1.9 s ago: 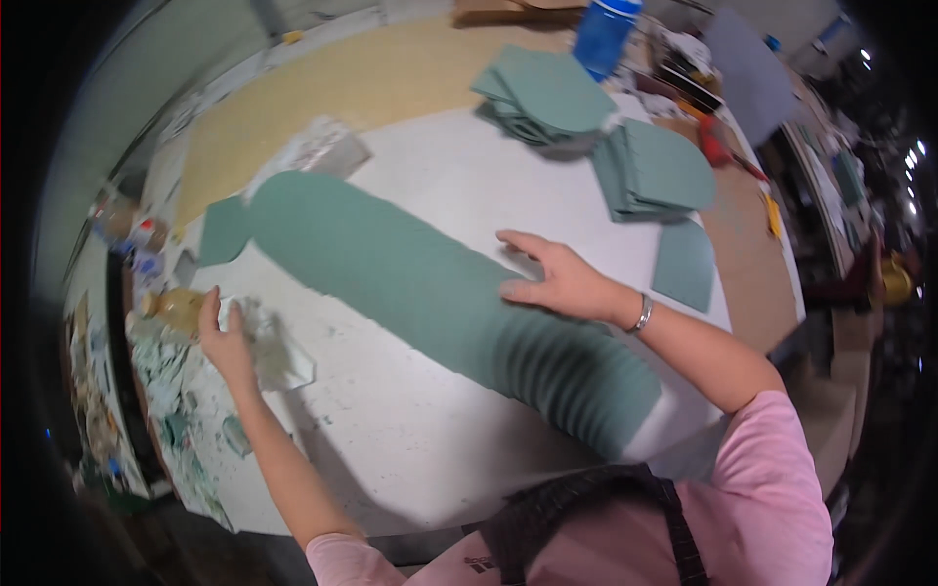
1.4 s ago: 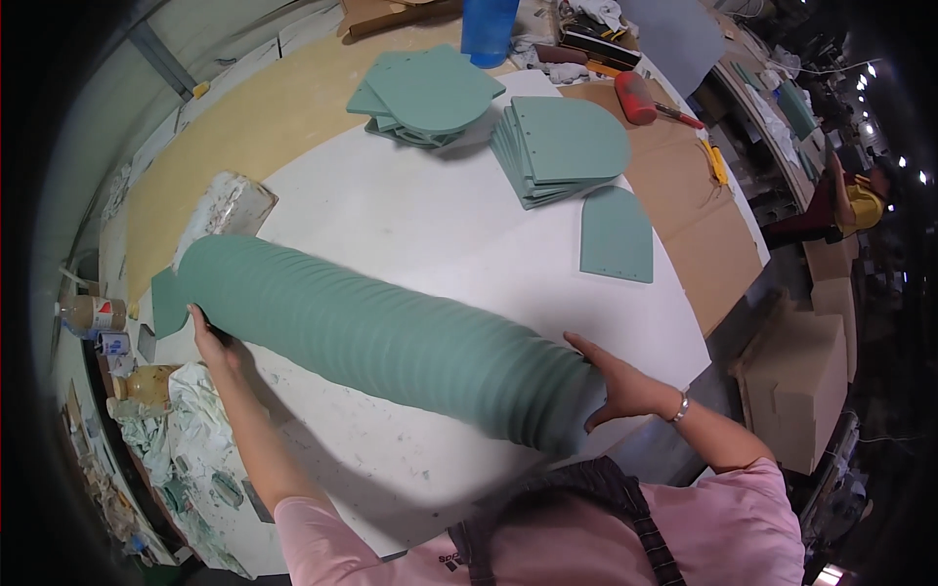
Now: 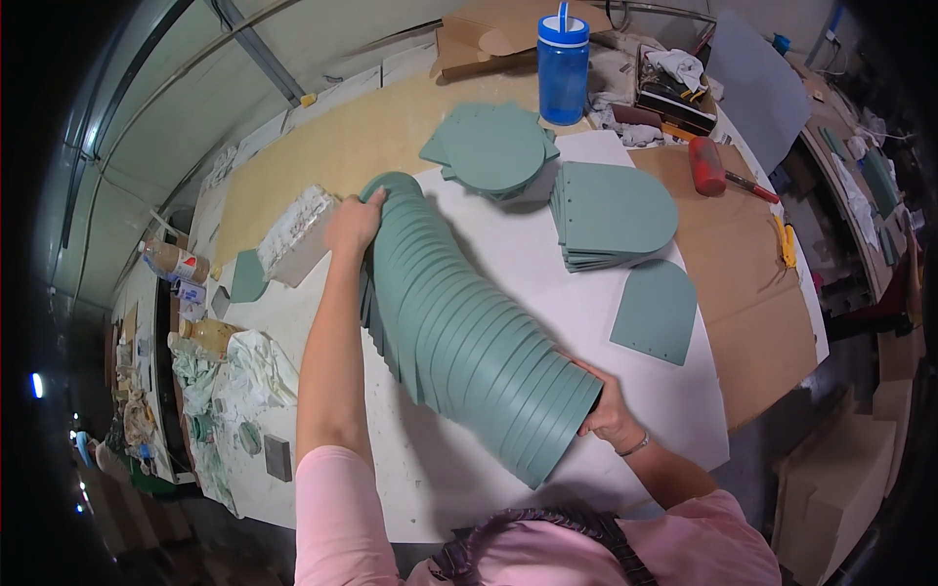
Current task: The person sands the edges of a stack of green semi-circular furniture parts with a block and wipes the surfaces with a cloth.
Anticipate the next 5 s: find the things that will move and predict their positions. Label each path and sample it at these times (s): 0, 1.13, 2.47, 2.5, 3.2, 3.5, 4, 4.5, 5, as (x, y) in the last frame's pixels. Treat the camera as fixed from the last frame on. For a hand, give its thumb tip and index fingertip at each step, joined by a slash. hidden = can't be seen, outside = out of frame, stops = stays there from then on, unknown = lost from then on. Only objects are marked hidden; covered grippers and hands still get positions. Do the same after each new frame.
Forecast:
long stack of green semi-circular panels: (457, 337) (404, 349) (407, 315) (406, 314) (396, 320) (395, 318) (381, 329) (386, 339) (388, 348)
left hand: (385, 189)/(358, 206) (322, 239)/(305, 246) (280, 291)/(298, 269) (280, 293)/(298, 270) (322, 323)/(314, 314) (309, 326)/(320, 312) (367, 421)/(375, 395) (360, 419)/(387, 397) (382, 445)/(376, 417)
right hand: (574, 438)/(561, 357) (481, 429)/(471, 426) (335, 228)/(355, 215) (333, 233)/(355, 216) (374, 248)/(384, 258) (369, 253)/(374, 264) (434, 320)/(435, 298) (419, 339)/(431, 308) (447, 405)/(455, 328)

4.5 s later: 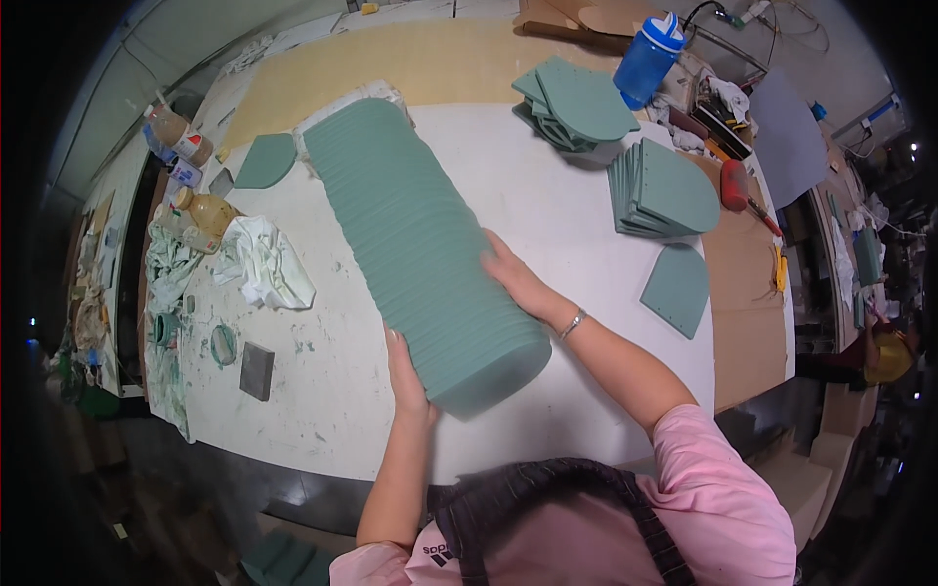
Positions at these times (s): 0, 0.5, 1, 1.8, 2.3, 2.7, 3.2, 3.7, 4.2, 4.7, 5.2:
dark gray sanding block: (256, 371) (256, 371) (256, 371) (524, 338) (367, 273) (412, 279) (479, 259) (392, 269) (432, 363) (332, 301) (320, 231)
left hand: (388, 330)/(410, 314) (414, 361)/(401, 332) (344, 347)/(328, 325) (504, 378)/(533, 344) (368, 297)/(363, 256) (373, 289)/(371, 249) (456, 291)/(484, 258) (391, 308)/(395, 257) (418, 396)/(426, 360) (353, 331)/(336, 296) (357, 267)/(353, 230)
right hand: (481, 253)/(484, 230) (499, 326)/(513, 252) (491, 363)/(513, 268) (502, 373)/(523, 289) (491, 367)/(510, 295) (494, 371)/(516, 297) (491, 370)/(515, 295) (489, 372)/(513, 297) (497, 367)/(516, 294) (506, 347)/(527, 287) (481, 306)/(499, 266)

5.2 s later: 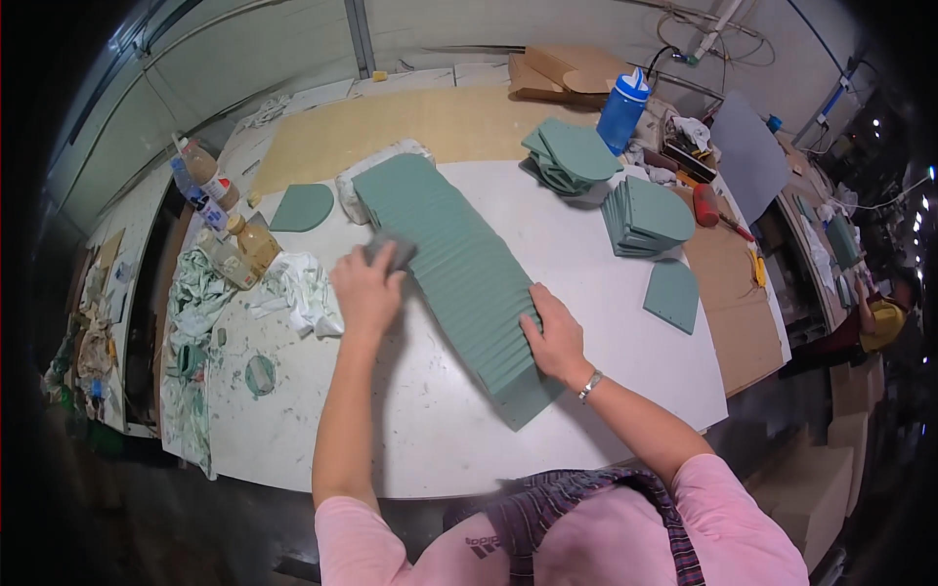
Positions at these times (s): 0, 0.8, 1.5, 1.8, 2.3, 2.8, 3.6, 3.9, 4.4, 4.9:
dark gray sanding block: (391, 251) (381, 197) (413, 247) (512, 397) (419, 375) (387, 372) stops
left hand: (419, 286)/(418, 253) (379, 210)/(369, 185) (418, 276)/(408, 241) (508, 432)/(514, 403) (433, 397)/(417, 370) (516, 382)/(467, 346) (400, 257)/(398, 263) (409, 256)/(425, 259) (405, 263)/(420, 267) (390, 229)/(404, 233)
right hand: (526, 317)/(537, 284) (550, 326)/(555, 291) (548, 324)/(553, 289) (543, 323)/(550, 289) (534, 320)/(544, 287) (558, 305)/(543, 295) (503, 225)/(492, 239) (500, 235)/(482, 254) (490, 238)/(482, 257) (457, 198)/(457, 212)

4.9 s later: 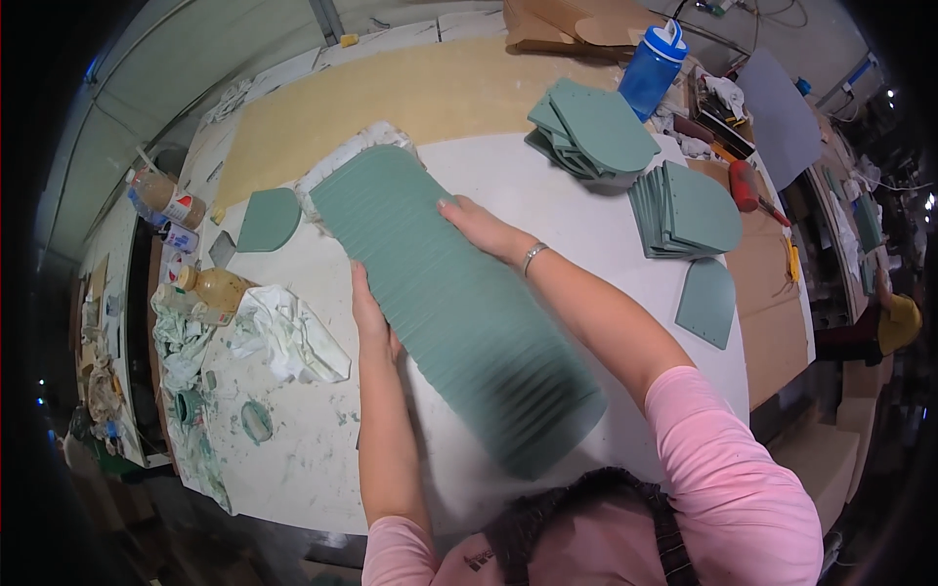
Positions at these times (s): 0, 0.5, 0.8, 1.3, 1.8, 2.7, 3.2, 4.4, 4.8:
small green-stained sponge block: (256, 420) (256, 420) (256, 420) (253, 407) (314, 403) (420, 437) (523, 396) (543, 493) (523, 496)
left hand: (358, 257)/(381, 249) (336, 223)/(359, 213) (340, 223)/(369, 213) (260, 401)/(247, 397) (324, 413)/(303, 392) (422, 458)/(416, 438) (508, 417)/(518, 400) (526, 500)/(538, 482) (502, 509)/(515, 504)
right hand: (441, 200)/(444, 208) (428, 159)/(418, 175) (411, 162)/(413, 163) (587, 251)/(578, 234) (579, 428)/(583, 345) (549, 425)/(554, 336) (555, 418)/(559, 333) (571, 505)/(541, 478) (537, 509)/(513, 492)

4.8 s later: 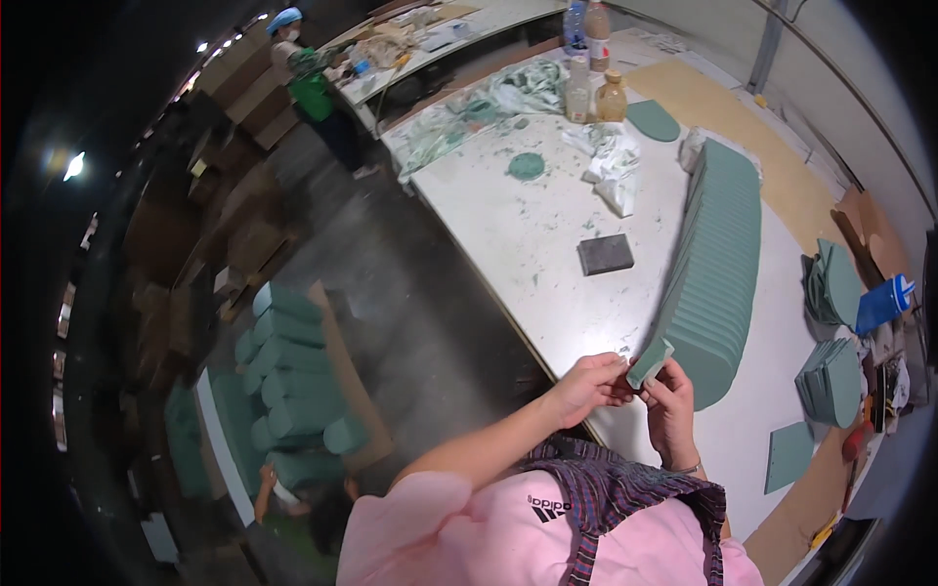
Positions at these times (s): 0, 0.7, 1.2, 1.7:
small green-stained sponge block: (649, 362) (529, 215) (497, 131) (487, 111)
left hand: (620, 360)/(625, 370) (462, 123)/(460, 115) (462, 112)/(465, 111) (466, 116)/(467, 114)
right hand: (647, 377)/(644, 355) (535, 239)/(537, 233) (510, 152)/(505, 153) (498, 130)/(497, 133)

